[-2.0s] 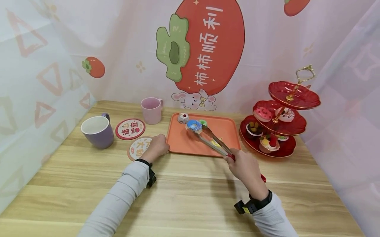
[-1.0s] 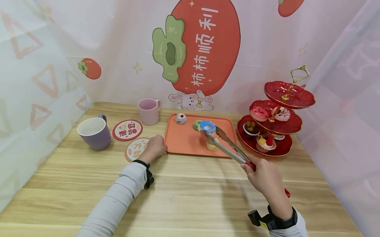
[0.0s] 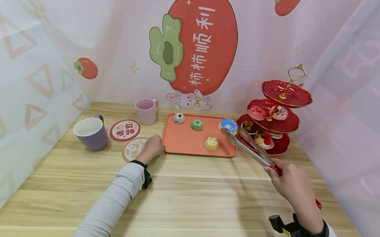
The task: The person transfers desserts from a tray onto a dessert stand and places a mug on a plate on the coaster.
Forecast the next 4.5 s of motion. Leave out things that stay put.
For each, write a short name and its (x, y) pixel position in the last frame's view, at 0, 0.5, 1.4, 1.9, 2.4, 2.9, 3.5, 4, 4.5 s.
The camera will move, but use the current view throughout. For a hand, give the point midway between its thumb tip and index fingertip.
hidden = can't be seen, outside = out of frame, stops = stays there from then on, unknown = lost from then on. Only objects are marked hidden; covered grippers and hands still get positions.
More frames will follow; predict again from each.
metal tongs with red handles: (261, 156) (275, 158) (290, 157) (305, 158) (313, 156) (319, 152) (322, 147) (319, 144) (319, 145)
blue frosted donut: (229, 126) (241, 123) (253, 122) (270, 121) (278, 120) (283, 118) (284, 118) (282, 118) (281, 121)
right hand: (266, 166) (281, 166) (299, 170) (315, 170) (323, 166) (330, 160) (333, 157) stops

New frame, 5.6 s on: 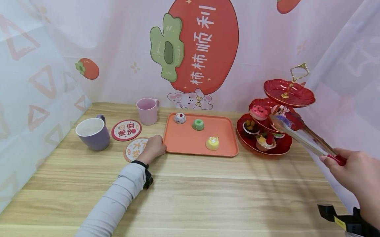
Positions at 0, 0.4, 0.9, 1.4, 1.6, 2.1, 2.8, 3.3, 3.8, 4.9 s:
metal tongs with red handles: (316, 145) (300, 147) (290, 150) (275, 155) (269, 158) (256, 162) (248, 163) (244, 162) (244, 162) (250, 159)
right hand: (329, 155) (314, 159) (299, 160) (283, 165) (276, 167) (263, 170) (255, 175) (252, 173) (251, 173) (256, 169)

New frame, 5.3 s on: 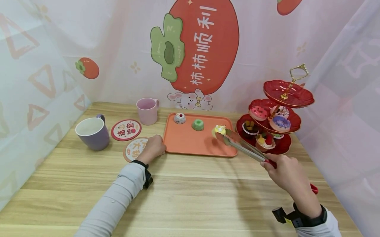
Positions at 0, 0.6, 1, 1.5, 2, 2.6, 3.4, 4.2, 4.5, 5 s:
metal tongs with red handles: (254, 153) (261, 146) (266, 142) (276, 134) (286, 127) (297, 122) (311, 118) (316, 114) (313, 113) (313, 114)
small yellow cake with white topping: (218, 132) (224, 123) (229, 117) (236, 104) (246, 95) (256, 86) (274, 83) (274, 86) (275, 89) (275, 90)
right hand: (262, 160) (271, 154) (276, 151) (286, 143) (299, 139) (311, 134) (324, 129) stops

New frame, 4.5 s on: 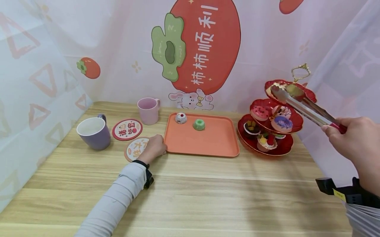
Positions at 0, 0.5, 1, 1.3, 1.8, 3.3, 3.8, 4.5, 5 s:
metal tongs with red handles: (316, 113) (315, 114) (316, 114) (312, 113) (292, 117) (241, 139) (236, 143) (225, 143) (223, 140)
right hand: (329, 128) (329, 129) (331, 126) (326, 126) (305, 131) (248, 148) (240, 151) (230, 152) (227, 151)

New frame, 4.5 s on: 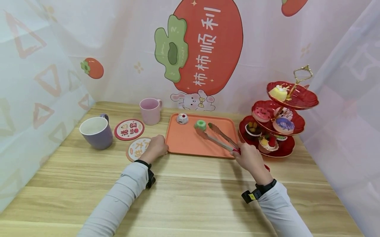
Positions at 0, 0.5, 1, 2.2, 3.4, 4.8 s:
metal tongs with red handles: (226, 144) (224, 141) (225, 142) (233, 148) (248, 146) (297, 139)
small green ring cake: (201, 125) (201, 124) (202, 124) (207, 128) (217, 122) (258, 100)
right hand: (232, 153) (228, 152) (228, 150) (237, 154) (256, 156) (307, 152)

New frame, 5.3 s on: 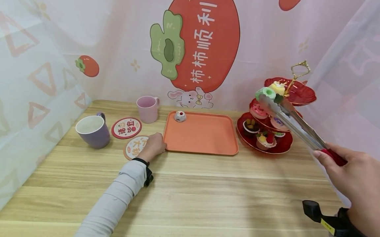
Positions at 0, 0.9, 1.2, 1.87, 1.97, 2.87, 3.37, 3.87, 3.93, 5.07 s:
metal tongs with red handles: (308, 134) (334, 128) (342, 126) (341, 115) (340, 114) (339, 115) (339, 116) (337, 120) (335, 121) (301, 126)
small green ring cake: (267, 94) (295, 88) (302, 87) (302, 84) (301, 84) (295, 91) stops
right hand: (321, 148) (353, 143) (362, 141) (355, 123) (353, 124) unknown

